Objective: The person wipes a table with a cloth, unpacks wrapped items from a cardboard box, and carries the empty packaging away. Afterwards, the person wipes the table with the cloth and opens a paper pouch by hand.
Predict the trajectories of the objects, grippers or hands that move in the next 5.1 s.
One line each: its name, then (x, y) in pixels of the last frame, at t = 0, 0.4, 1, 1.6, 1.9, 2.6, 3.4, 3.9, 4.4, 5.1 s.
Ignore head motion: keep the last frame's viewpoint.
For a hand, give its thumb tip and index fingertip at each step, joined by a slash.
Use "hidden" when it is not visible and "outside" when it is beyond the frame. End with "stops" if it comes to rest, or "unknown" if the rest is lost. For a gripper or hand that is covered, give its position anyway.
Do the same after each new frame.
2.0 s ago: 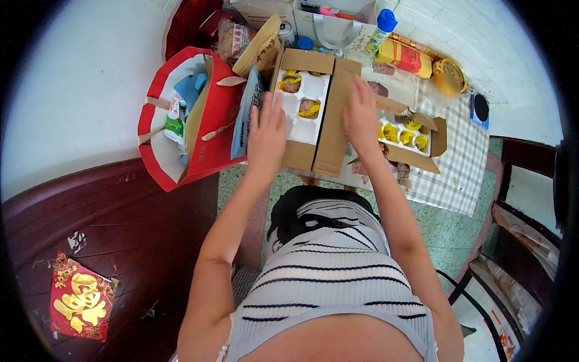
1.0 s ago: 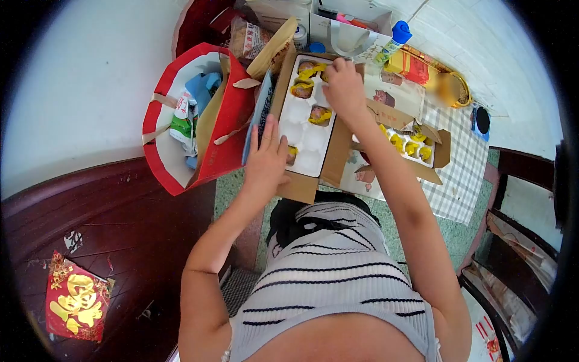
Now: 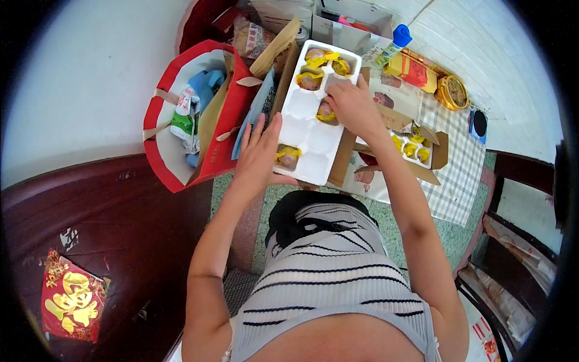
white foam tray: (315, 113) (378, 122) (408, 147) (426, 158) (425, 157) (428, 160) (421, 162) (408, 164) (413, 168) (418, 169)
yellow wrapped egg: (316, 57) (395, 63) (420, 94) (417, 104) (411, 102) (416, 100) (387, 134) (371, 137) (375, 146) (371, 130)
yellow wrapped egg: (341, 66) (417, 82) (431, 109) (426, 110) (422, 105) (416, 100) (398, 98) (390, 102) (394, 107) (394, 102)
yellow wrapped egg: (309, 80) (388, 84) (406, 112) (404, 124) (401, 123) (398, 127) (384, 139) (372, 145) (375, 152) (378, 147)
yellow wrapped egg: (327, 111) (400, 123) (413, 149) (417, 155) (418, 153) (417, 153) (409, 156) (404, 159) (406, 160) (410, 161)
yellow wrapped egg: (288, 157) (351, 162) (368, 185) (384, 199) (388, 199) (395, 204) (397, 207) (396, 216) (403, 220) (406, 222)
left hand: (290, 181)/(279, 115) (287, 176)/(275, 123) (372, 150)/(372, 121) (393, 124)/(383, 107) (393, 120)/(380, 100) (400, 85)/(393, 87) (396, 102)/(392, 96) (384, 103)/(377, 101) (385, 115)/(381, 112) (376, 91)/(372, 91)
right hand: (328, 99)/(332, 95) (406, 109)/(408, 108) (418, 139)/(420, 135) (422, 154)/(434, 136) (417, 169)/(424, 143) (421, 169)/(433, 141) (415, 172)/(432, 132) (411, 174)/(418, 132) (416, 172)/(417, 136) (422, 174)/(420, 139)

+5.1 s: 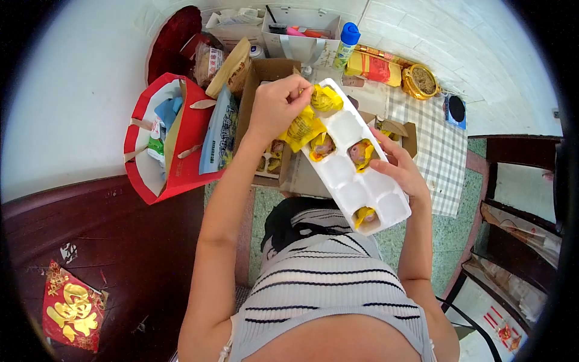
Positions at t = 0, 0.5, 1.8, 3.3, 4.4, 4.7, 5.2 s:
white foam tray: (349, 158) (360, 144) (343, 135) (360, 127) (363, 120) (360, 120) (357, 123)
yellow wrapped egg: (301, 129) (269, 109) stops
yellow wrapped egg: (326, 99) (267, 80) (275, 91) stops
yellow wrapped egg: (321, 146) (340, 121) (329, 110) (301, 96) (310, 98) (308, 98) (275, 98)
yellow wrapped egg: (361, 155) (378, 139) (358, 131) (378, 127) (382, 119) (379, 117) (373, 122)
yellow wrapped egg: (365, 217) (365, 202) (342, 194) (349, 188) (343, 179) stops
left hand: (307, 93)/(304, 93) (254, 80)/(251, 79) (324, 114)/(322, 111) (275, 93)/(280, 95) (296, 105)/(294, 88) (296, 106)/(292, 88) (269, 104)/(267, 99)
right hand: (373, 165)/(371, 131) (385, 153)/(384, 126) (363, 142)/(375, 118) (381, 142)/(389, 115) (383, 135)/(391, 112) (380, 132)/(389, 110) (375, 137)/(388, 112)

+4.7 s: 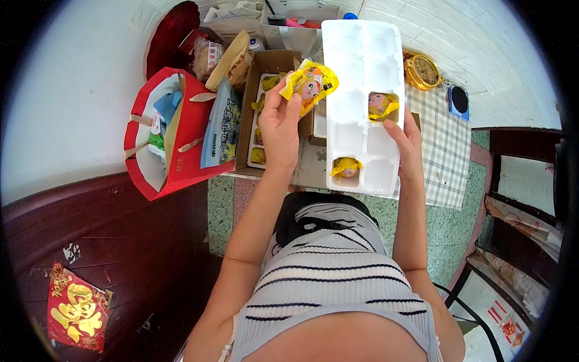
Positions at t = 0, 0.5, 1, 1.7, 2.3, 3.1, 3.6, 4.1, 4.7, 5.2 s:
white foam tray: (364, 109) (360, 113) (355, 110) (367, 113) (374, 102) (418, 108) (458, 130) (419, 148) (428, 145) (428, 145)
torn cardboard box with foam insert: (319, 125) (319, 125) (319, 125) (319, 125) (319, 125) (319, 125) (319, 125) (319, 125) (401, 139) (387, 138)
yellow wrapped egg: (309, 86) (276, 89) (284, 94) (284, 94) (284, 94) hidden hidden hidden hidden hidden
yellow wrapped egg: (383, 106) (377, 112) (371, 109) (284, 76) (277, 129) (277, 129) (277, 129) hidden hidden hidden
yellow wrapped egg: (346, 168) (345, 168) (343, 168) (347, 160) (347, 146) (264, 110) hidden hidden hidden hidden
left hand: (297, 94)/(292, 77) (270, 96)/(268, 91) (360, 121)/(358, 115) (273, 86)/(270, 89) (336, 147)/(338, 139) (256, 114)/(252, 111) (348, 132)/(353, 124) (352, 133)/(353, 129) (358, 142)/(358, 137) (348, 144)/(347, 135)
right hand: (384, 121)/(392, 99) (379, 126)/(392, 101) (376, 120)/(387, 101) (391, 114)/(392, 106) (394, 107)/(398, 99) (442, 119)/(427, 111) (476, 141)/(469, 138) (431, 152)/(435, 148) (370, 142)/(373, 139) (388, 129)/(387, 133)

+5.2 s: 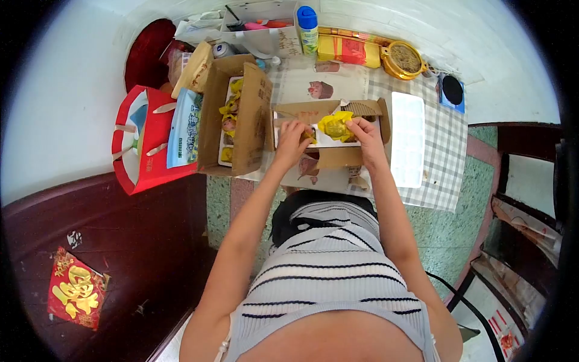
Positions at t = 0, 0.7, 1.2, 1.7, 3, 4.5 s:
torn cardboard box with foam insert: (330, 132) (341, 134) (337, 137) (333, 133) (329, 132) (311, 129)
yellow wrapped egg: (336, 126) (225, 144) (231, 151) (231, 151) (231, 151) hidden
yellow wrapped egg: (309, 136) (321, 140) (321, 144) (317, 135) (314, 125) (229, 130)
left hand: (311, 141)/(309, 132) (313, 142)/(316, 134) (314, 144)/(316, 138) (311, 136)/(310, 131) (312, 142)/(308, 119) (219, 138)/(212, 123)
right hand: (347, 123)/(346, 128) (223, 150)/(224, 144) (231, 174)/(223, 157) (322, 153)/(327, 139) (328, 134)/(326, 135) (246, 113)/(247, 110)

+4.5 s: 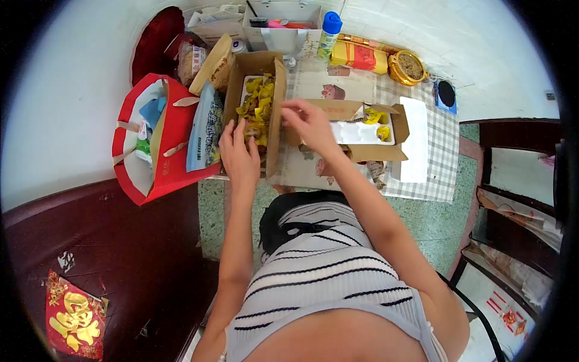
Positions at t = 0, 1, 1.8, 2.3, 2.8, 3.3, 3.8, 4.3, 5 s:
yellow wrapped egg: (373, 117) (370, 122) (364, 129) (360, 123) (340, 116) (336, 121) (335, 122) (341, 121) (326, 108)
yellow wrapped egg: (384, 133) hidden (382, 130) (402, 117) (353, 132) (355, 134) (359, 136) (364, 132) (344, 131)
yellow wrapped egg: (384, 119) (384, 119) (384, 119) (384, 119) (384, 119) (377, 114) (380, 116) (399, 102) (353, 105)
left hand: (248, 138)/(241, 121) (367, 134)/(366, 107) (360, 138)/(361, 119) (360, 132)/(357, 114) (346, 119)/(354, 118) (330, 114)/(352, 117) (326, 115)/(353, 118) (334, 115)/(353, 118) (327, 111)/(342, 107)
right hand: (285, 111)/(283, 108) (379, 124)/(377, 127) (385, 131)/(389, 130) (415, 122)/(413, 122) (380, 122)/(380, 119) (380, 117)/(377, 112) (385, 114)/(384, 113) (399, 110)/(396, 109) (362, 115)/(358, 113)

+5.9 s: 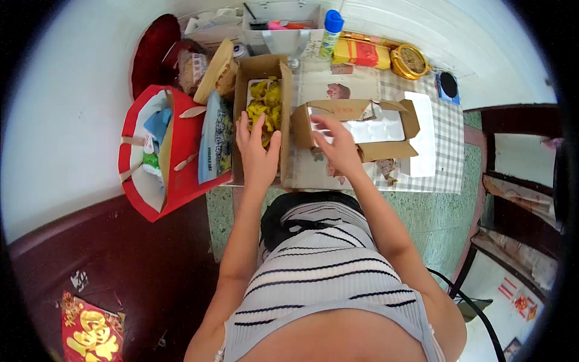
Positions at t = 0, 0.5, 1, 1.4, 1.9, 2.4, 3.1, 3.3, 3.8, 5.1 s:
white foam tray: (422, 135) (422, 135) (422, 135) (415, 134) (434, 124) (408, 133) (505, 195) (514, 200) (530, 166) (519, 58)
torn cardboard box with foam insert: (356, 129) (356, 128) (368, 141) (335, 116) (357, 129) (363, 141) (485, 175) (500, 184) (521, 155) (508, 53)
left hand: (277, 134)/(262, 115) (337, 154)/(327, 131) (360, 148)/(344, 111) (347, 119)/(318, 114) (349, 139)/(337, 129) (362, 160)/(346, 144) (489, 188)/(483, 169) (503, 191)/(500, 176) (523, 158)/(520, 146) (512, 56)/(506, 48)
right hand: (314, 135)/(316, 117) (397, 146)/(403, 142) (415, 138)/(415, 123) (424, 151)/(441, 144) (440, 154)/(437, 151) (427, 168)/(429, 168) (511, 221)/(512, 218) (517, 223)/(518, 221) (533, 184)/(533, 183) (527, 69)/(527, 67)

